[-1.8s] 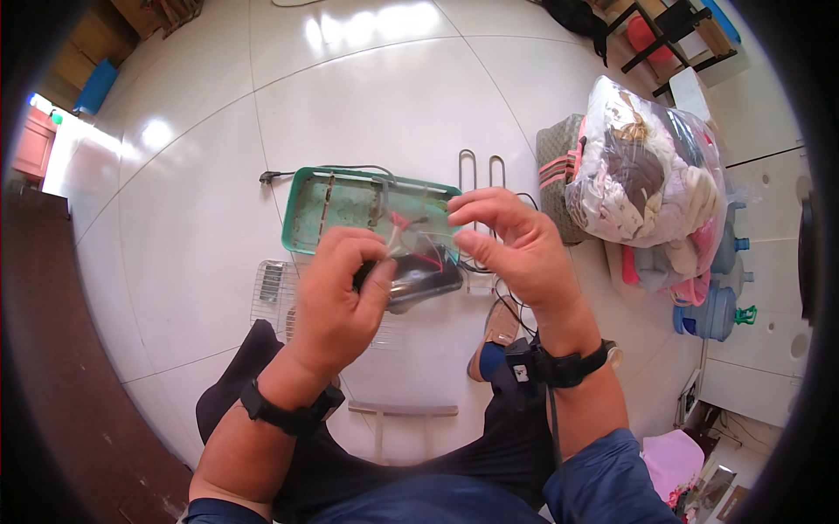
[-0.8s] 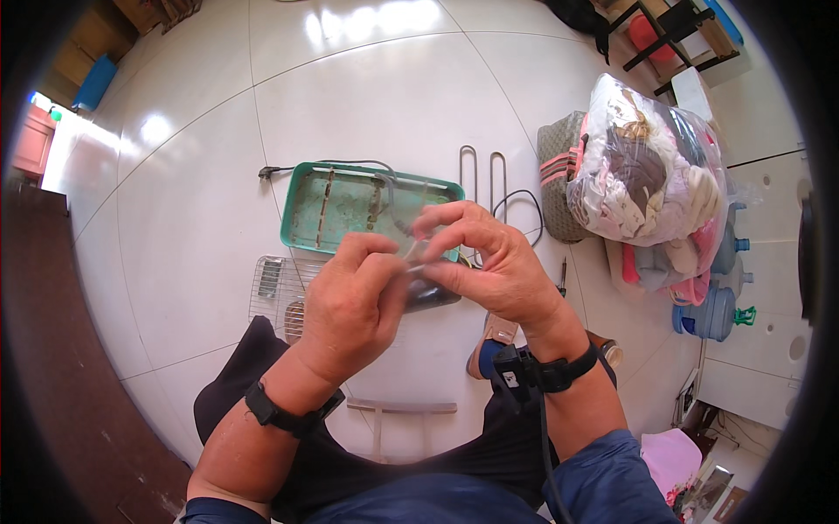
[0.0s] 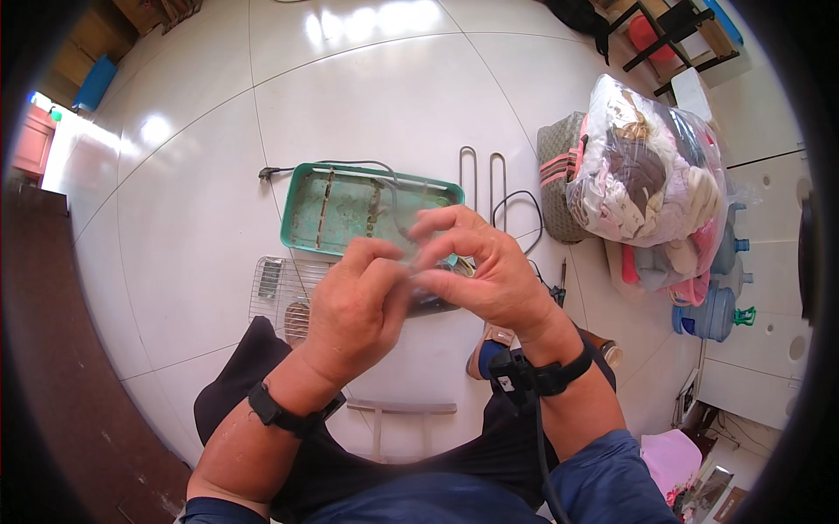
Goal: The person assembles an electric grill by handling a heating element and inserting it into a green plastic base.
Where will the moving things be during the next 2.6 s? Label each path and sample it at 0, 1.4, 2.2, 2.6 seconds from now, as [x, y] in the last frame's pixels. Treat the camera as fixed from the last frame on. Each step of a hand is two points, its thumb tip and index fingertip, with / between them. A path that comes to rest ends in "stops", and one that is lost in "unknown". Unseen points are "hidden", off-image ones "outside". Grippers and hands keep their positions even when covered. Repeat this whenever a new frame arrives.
black grill control box with wires and power cord: [419, 297] [418, 295] [413, 279] [407, 274]
left hand: [404, 282]/[403, 276] [399, 279]/[398, 271] [389, 260]/[381, 257] [377, 250]/[370, 250]
right hand: [426, 282]/[428, 266] [434, 281]/[425, 274] [474, 222]/[460, 204] [474, 215]/[465, 203]

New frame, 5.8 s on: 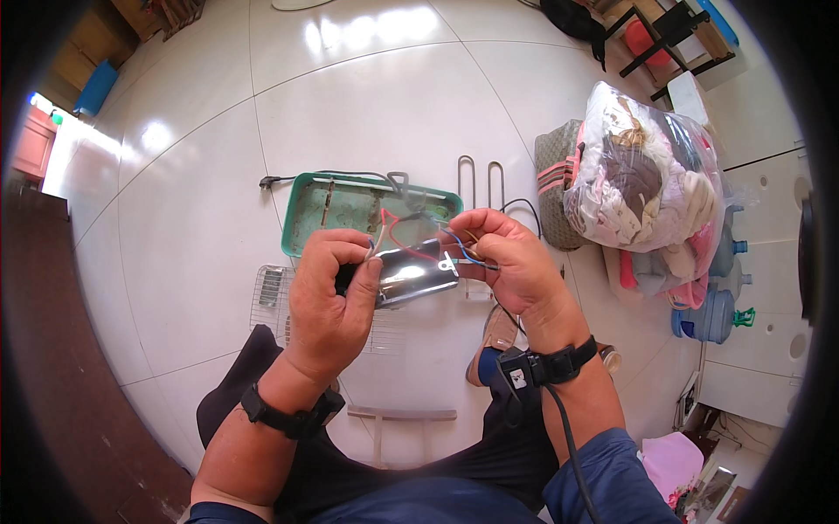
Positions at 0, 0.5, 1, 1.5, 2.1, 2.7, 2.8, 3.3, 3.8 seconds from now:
black grill control box with wires and power cord: [404, 274] [403, 274] [403, 274] [398, 273] [393, 270] [391, 268] [391, 269] [389, 268] [381, 262]
left hand: [376, 261]/[365, 256] [374, 259]/[365, 255] [373, 258]/[365, 253] [362, 250]/[356, 248] [355, 245]/[352, 243] [352, 242]/[349, 240] [351, 241]/[348, 238] [349, 241]/[346, 237] [336, 235]/[332, 230]
right hand: [474, 248]/[454, 221] [474, 247]/[453, 221] [472, 246]/[453, 221] [464, 236]/[448, 225] [464, 238]/[450, 221] [476, 224]/[465, 210] [479, 223]/[467, 208] [480, 220]/[468, 207] [504, 199]/[497, 187]

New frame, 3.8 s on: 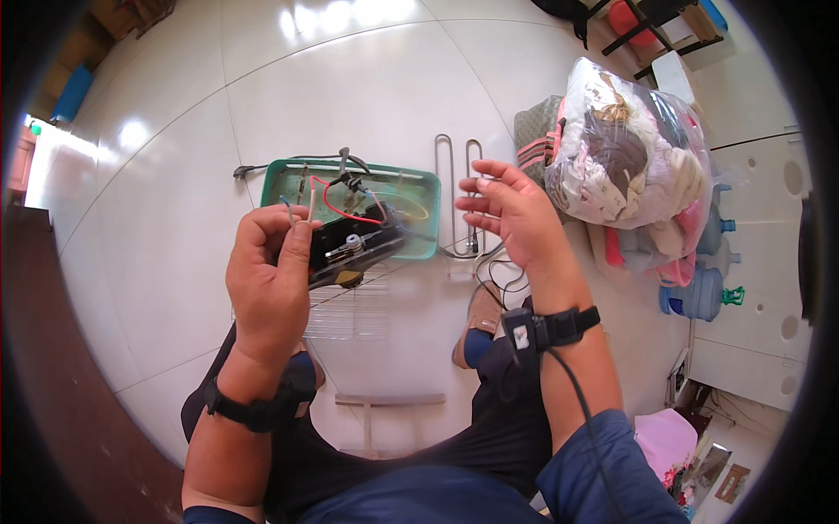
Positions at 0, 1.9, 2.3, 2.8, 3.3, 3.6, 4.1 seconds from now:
black grill control box with wires and power cord: [350, 249] [345, 196] [343, 203] [328, 223] [284, 213] [249, 204] [283, 222]
looped metal heating element: [459, 203] [463, 211] [466, 201] [478, 193] [507, 133] [508, 99] [463, 123]
short black power cable: [503, 179] [503, 179] [500, 172] [490, 163] [527, 172] [520, 151] [535, 140]
left hand: [302, 223]/[298, 218] [299, 173]/[299, 175] [295, 180]/[297, 181] [281, 198]/[281, 195] [228, 186]/[233, 187] [194, 183]/[203, 182] [229, 192]/[232, 194]
right hand: [481, 177]/[473, 165] [475, 264]/[476, 266] [484, 247]/[485, 245] [510, 210]/[508, 212] [540, 184]/[538, 186] [550, 177]/[540, 174] [518, 188]/[509, 190]

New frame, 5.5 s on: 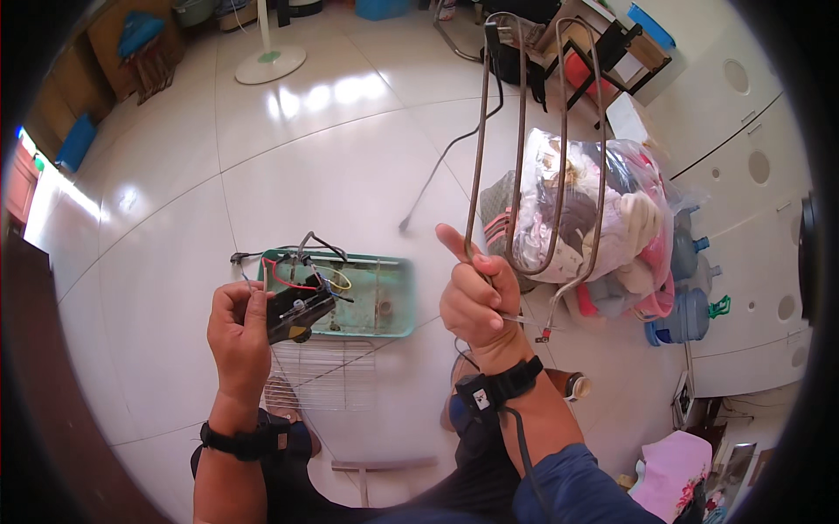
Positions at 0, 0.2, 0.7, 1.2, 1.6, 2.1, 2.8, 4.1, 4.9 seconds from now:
black grill control box with wires and power cord: [296, 310] [299, 310] [317, 319] [340, 339] [360, 352] [370, 357] [369, 355] [358, 352] [357, 355]
looped metal heating element: [540, 157] [539, 156] [518, 155] [443, 162] [406, 184] [395, 195] [386, 201] [391, 209] [373, 203]
short black power cable: [461, 136] [463, 130] [439, 170] stops
left hand: [257, 291]/[255, 289] [259, 291]/[258, 289] [283, 298]/[282, 297] [310, 313]/[310, 314] [338, 331]/[333, 332] [348, 336]/[346, 331] [350, 338]/[346, 329] [334, 324]/[331, 324] [321, 322]/[322, 309]
right hand: [481, 257]/[438, 227] [479, 259]/[438, 227] [478, 236]/[453, 221] [460, 235]/[456, 227] [435, 249]/[435, 241] [424, 254]/[423, 252] [417, 257]/[414, 258] [422, 256]/[421, 257] [410, 260]/[407, 261]

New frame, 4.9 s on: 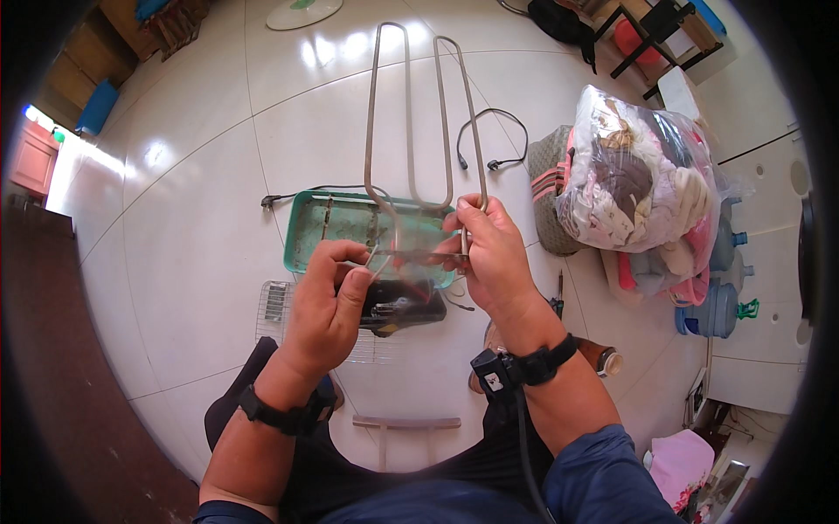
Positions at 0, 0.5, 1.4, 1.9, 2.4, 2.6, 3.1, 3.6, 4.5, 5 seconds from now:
black grill control box with wires and power cord: [397, 307] [400, 307] [409, 311] [410, 317] [406, 319] [404, 320] [402, 321] [401, 324] [407, 330] [407, 334]
looped metal heating element: [425, 138] [417, 125] [389, 132] [453, 143] [439, 145] [438, 144] [437, 145] [429, 152] [429, 147] [435, 157]
left hand: [360, 268]/[360, 253] [369, 281]/[364, 260] [386, 290]/[374, 274] [389, 296]/[380, 277] [378, 284]/[375, 259] [374, 280]/[375, 260] [365, 271]/[374, 263] [358, 271]/[372, 267] [364, 269]/[376, 275] [369, 271]/[379, 275]
right hand: [464, 203]/[459, 205] [461, 204]/[457, 205] [450, 206]/[452, 189] [519, 158]/[493, 170] [529, 165]/[491, 191] [527, 168]/[488, 192] [531, 168]/[487, 193] [512, 173]/[474, 192] [458, 195]/[453, 176] [462, 196]/[456, 189]

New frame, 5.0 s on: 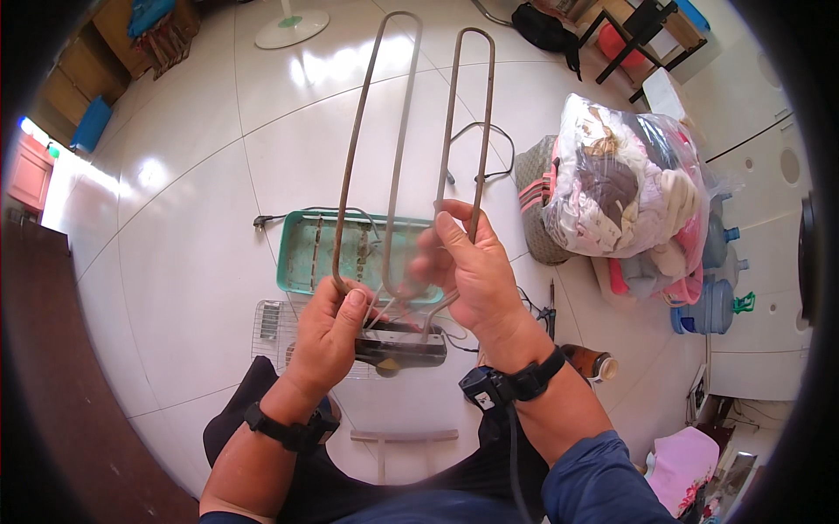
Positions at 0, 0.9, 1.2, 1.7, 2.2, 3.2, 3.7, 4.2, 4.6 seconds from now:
black grill control box with wires and power cord: [396, 350] [387, 346] [381, 347] [368, 348] [362, 346] [354, 335] [351, 333] [356, 336] [357, 338]
looped metal heating element: [417, 177] [422, 182] [424, 180] [437, 177] [434, 176] [432, 180] [431, 179] [431, 180] [454, 169]
left hand: [356, 290]/[367, 294] [324, 294]/[336, 276] [302, 296]/[317, 271] [271, 300]/[289, 265] [256, 286]/[283, 258] [251, 271]/[284, 256] [249, 269]/[283, 255] [257, 268]/[291, 258] [262, 270]/[292, 259]
right hand: [444, 215]/[439, 207] [454, 213]/[449, 202] [456, 212]/[451, 199] [468, 208]/[463, 190] [470, 214]/[462, 190] [459, 227]/[438, 211] [457, 232]/[437, 215] [457, 224]/[439, 210] [495, 200]/[471, 185]

